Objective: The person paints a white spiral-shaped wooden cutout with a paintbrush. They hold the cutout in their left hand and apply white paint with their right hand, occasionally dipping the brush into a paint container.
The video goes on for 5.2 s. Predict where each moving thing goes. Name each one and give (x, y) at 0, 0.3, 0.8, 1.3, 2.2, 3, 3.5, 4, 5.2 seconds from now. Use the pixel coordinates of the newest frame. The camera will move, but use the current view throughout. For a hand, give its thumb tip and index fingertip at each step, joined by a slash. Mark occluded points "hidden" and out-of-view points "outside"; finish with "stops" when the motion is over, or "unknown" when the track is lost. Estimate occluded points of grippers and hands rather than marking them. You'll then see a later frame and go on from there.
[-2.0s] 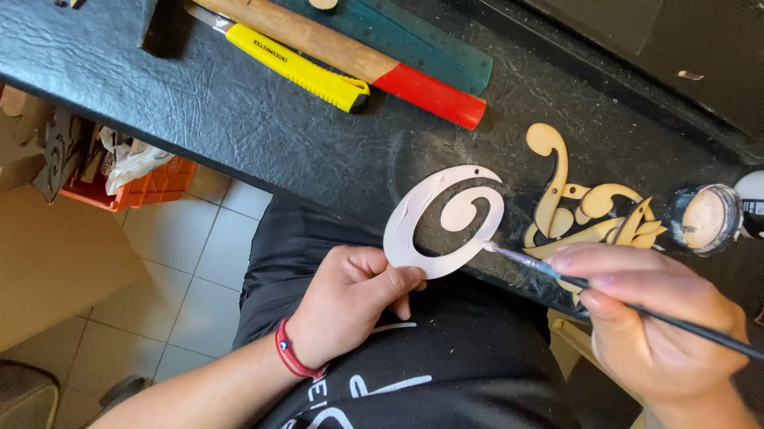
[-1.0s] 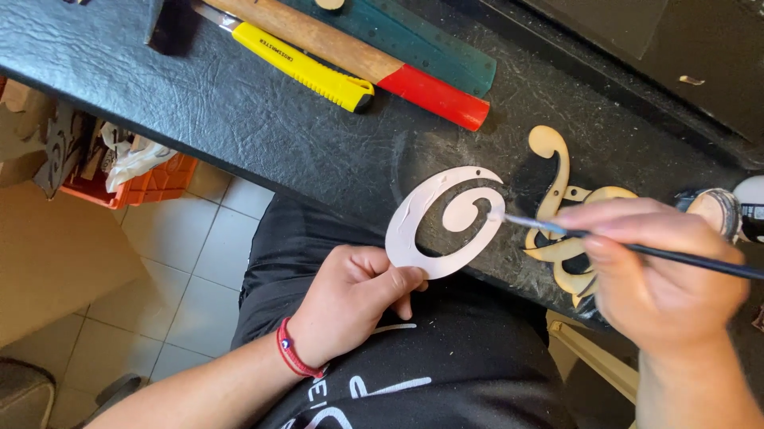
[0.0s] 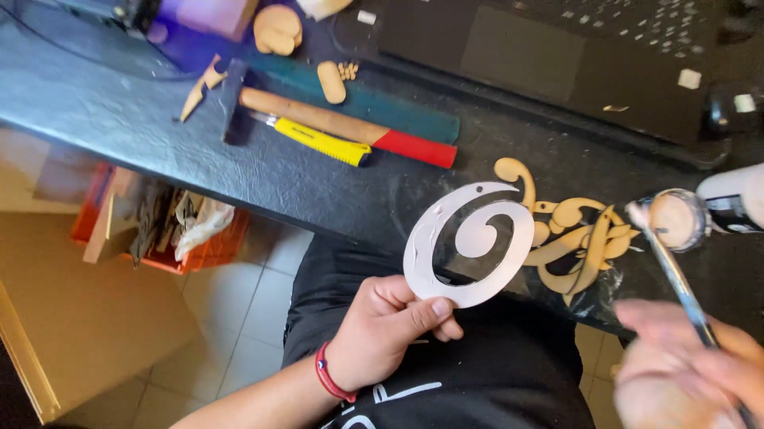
white spiral wooden cutout: (473, 241) (501, 269) (487, 339) (523, 366) (544, 370) (564, 416) (576, 416) (486, 279) (426, 323)
paintbrush with dark handle: (692, 312) (605, 354) (709, 389) (752, 426) (684, 358) (692, 375) (698, 364) (657, 404) (622, 421)
left hand: (447, 304)/(454, 316) (479, 341)/(487, 354) (464, 382)/(471, 394) (478, 394)/(480, 410) (482, 389)/(481, 407) (485, 410)/outside (489, 402)/(478, 423) (449, 332)/(452, 346) (416, 386)/(424, 397)
right hand: (699, 367)/(650, 331) (543, 338)/(592, 333) (689, 423)/(719, 407) (723, 427)/(723, 402) (664, 360)/(654, 342) outside/(693, 394) (674, 427)/(715, 404) outside/(692, 425) outside/(656, 413)

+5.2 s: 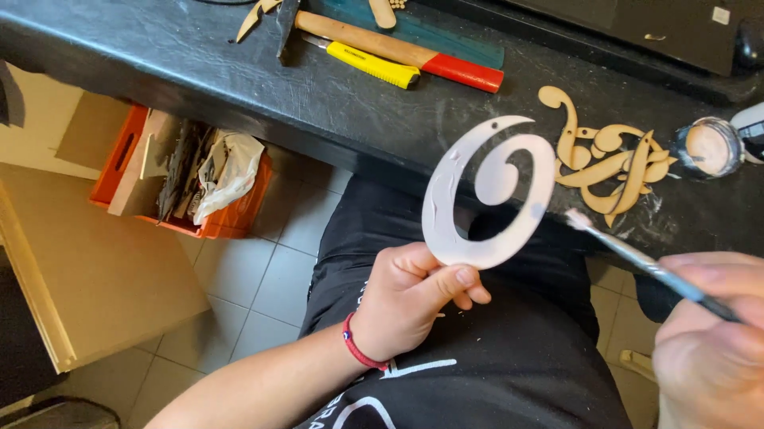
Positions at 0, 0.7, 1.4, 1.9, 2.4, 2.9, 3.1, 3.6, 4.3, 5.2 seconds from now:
white spiral wooden cutout: (493, 187) (467, 122) stops
paintbrush with dark handle: (680, 286) (624, 168) (612, 168) (559, 133) (534, 123) (530, 120) (536, 120) (607, 120) (606, 135) (607, 114)
left hand: (472, 268)/(478, 283) (481, 209)/(471, 230) (437, 127)/(411, 117) (416, 145)/(401, 143) (429, 146)/(416, 147) (428, 140)/(413, 143) (427, 140)/(412, 143) (426, 148)/(414, 148) (432, 128)/(431, 123) (459, 179)/(454, 175)
right hand: (748, 350)/(712, 283) (656, 172)/(640, 167) (628, 169)/(632, 162) (518, 136)/(525, 125) (485, 126)/(493, 116) (497, 121)/(506, 115) (496, 123)/(505, 116) (611, 121)/(619, 114) (592, 137)/(602, 127) (571, 114)/(584, 108)

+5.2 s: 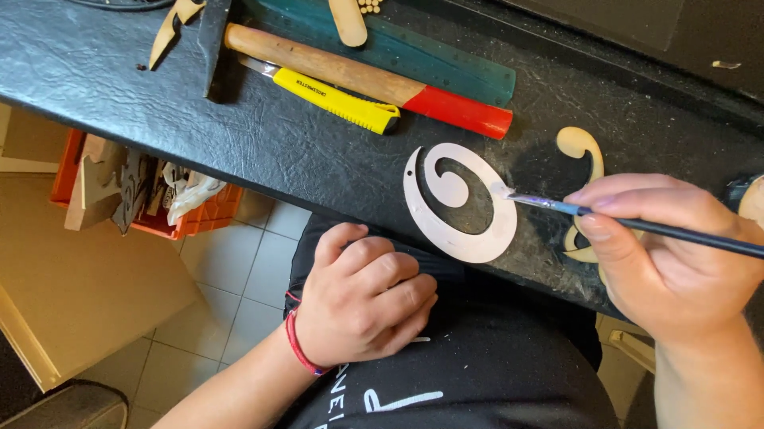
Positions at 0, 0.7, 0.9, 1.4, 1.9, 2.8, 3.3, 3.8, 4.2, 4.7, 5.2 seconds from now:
white spiral wooden cutout: (452, 193) (452, 193) (452, 193) (452, 193) (452, 193) (452, 193) (452, 193) (452, 193) (452, 193) (452, 193) (430, 200)
paintbrush with dark handle: (639, 224) (650, 220) (645, 213) (652, 217) (626, 194) (611, 185) (625, 196) (639, 191) (629, 212) (635, 139) (583, 193)
left hand: (435, 295)/(429, 283) (461, 206)/(448, 183) (459, 202)/(445, 186) (392, 188)/(398, 167) (364, 218)/(386, 203) (434, 292)/(454, 270) (456, 296)/(465, 290) (451, 287)/(465, 275) (447, 288)/(464, 269) (436, 289)/(453, 262) (421, 283)/(434, 280)
right hand: (589, 212)/(606, 206) (585, 205)/(598, 200) (571, 196)/(584, 193) (598, 203)/(613, 198) (585, 189)/(598, 178) (587, 183)/(605, 172) (562, 183)/(573, 181) (596, 187)/(610, 182) (570, 201)/(577, 199) (639, 127)/(630, 143) (584, 183)/(582, 183)

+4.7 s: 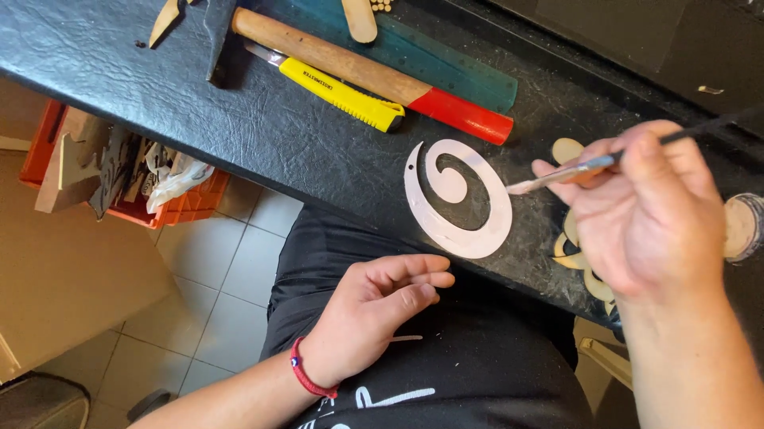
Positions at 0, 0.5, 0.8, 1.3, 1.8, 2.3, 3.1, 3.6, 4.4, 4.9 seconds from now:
white spiral wooden cutout: (452, 189) (431, 201) stops
paintbrush with dark handle: (633, 154) (582, 202) (579, 212) (579, 208) (580, 205) (578, 291) (589, 204) (589, 251) (583, 240) (583, 245)
left hand: (432, 289)/(448, 264) (417, 283)/(429, 281) (416, 279)/(426, 291) (422, 265)/(431, 283) (417, 267)/(429, 285) (416, 262)/(427, 296) stops
right hand: (637, 142)/(628, 157) (585, 193)/(582, 192) (565, 203)/(583, 202) (536, 207)/(550, 206) (518, 192)/(534, 191) (497, 253)/(511, 244) (531, 192)/(548, 185) (537, 242)/(554, 228) (534, 229)/(550, 217) (522, 233)/(536, 226)

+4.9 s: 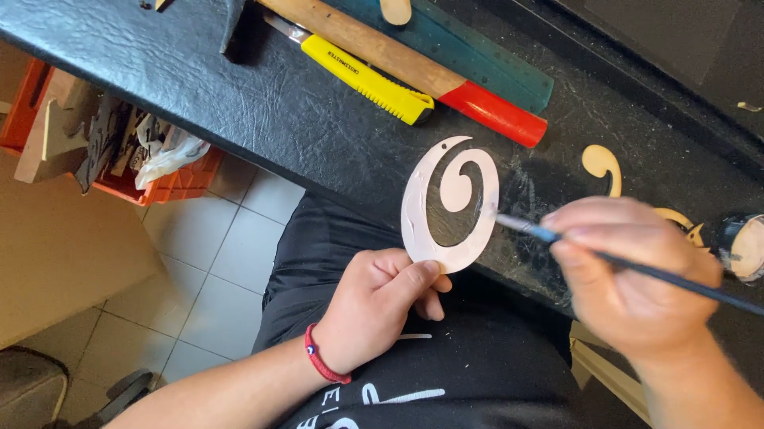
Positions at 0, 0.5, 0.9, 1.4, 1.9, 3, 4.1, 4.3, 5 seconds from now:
paintbrush with dark handle: (628, 263) (619, 286) (615, 311) (601, 267) (556, 349) (610, 345) (608, 297) (609, 260) (610, 331)
left hand: (437, 263)/(447, 297) (437, 263)/(448, 296) (437, 265)/(451, 296) (433, 269)/(437, 300) (433, 272)/(434, 311) (434, 273)/(444, 302) stops
right hand: (560, 245)/(576, 239) (550, 269)/(569, 259) (553, 290)/(565, 280) (558, 252)/(571, 260) (510, 314)/(531, 304) (538, 307)/(553, 300) (556, 283)/(566, 277) (552, 244)/(563, 248) (550, 306)/(569, 298)

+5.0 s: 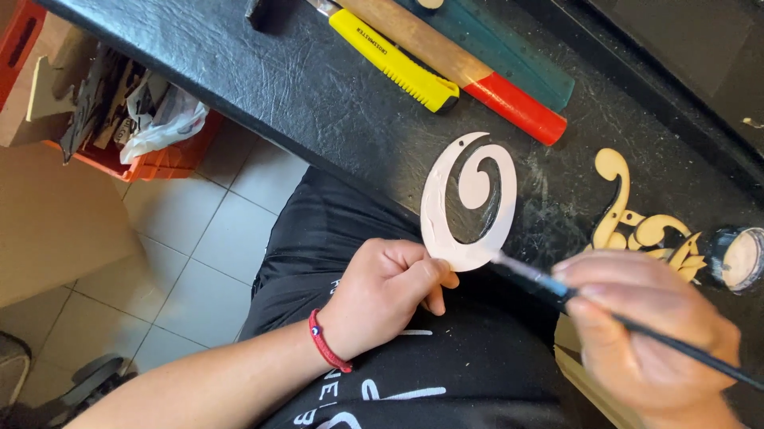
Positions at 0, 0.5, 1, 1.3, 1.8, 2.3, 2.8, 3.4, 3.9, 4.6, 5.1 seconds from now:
paintbrush with dark handle: (633, 325) (622, 329) (586, 255) (579, 275) (608, 288) (612, 292) (593, 273) (601, 276) (611, 305) (596, 305) (603, 306)
left hand: (445, 263)/(453, 291) (447, 264)/(456, 291) (441, 270)/(442, 302) (442, 270)/(436, 302) stops
right hand: (571, 299)/(592, 292) (556, 301)/(575, 292) (527, 247)/(540, 235) (505, 261)/(518, 252) (554, 280)/(560, 272) (545, 280)/(550, 276) (498, 273)/(507, 256) (527, 271)/(540, 259) (530, 286)/(543, 274) (516, 285)/(529, 274) (526, 294)/(535, 280)

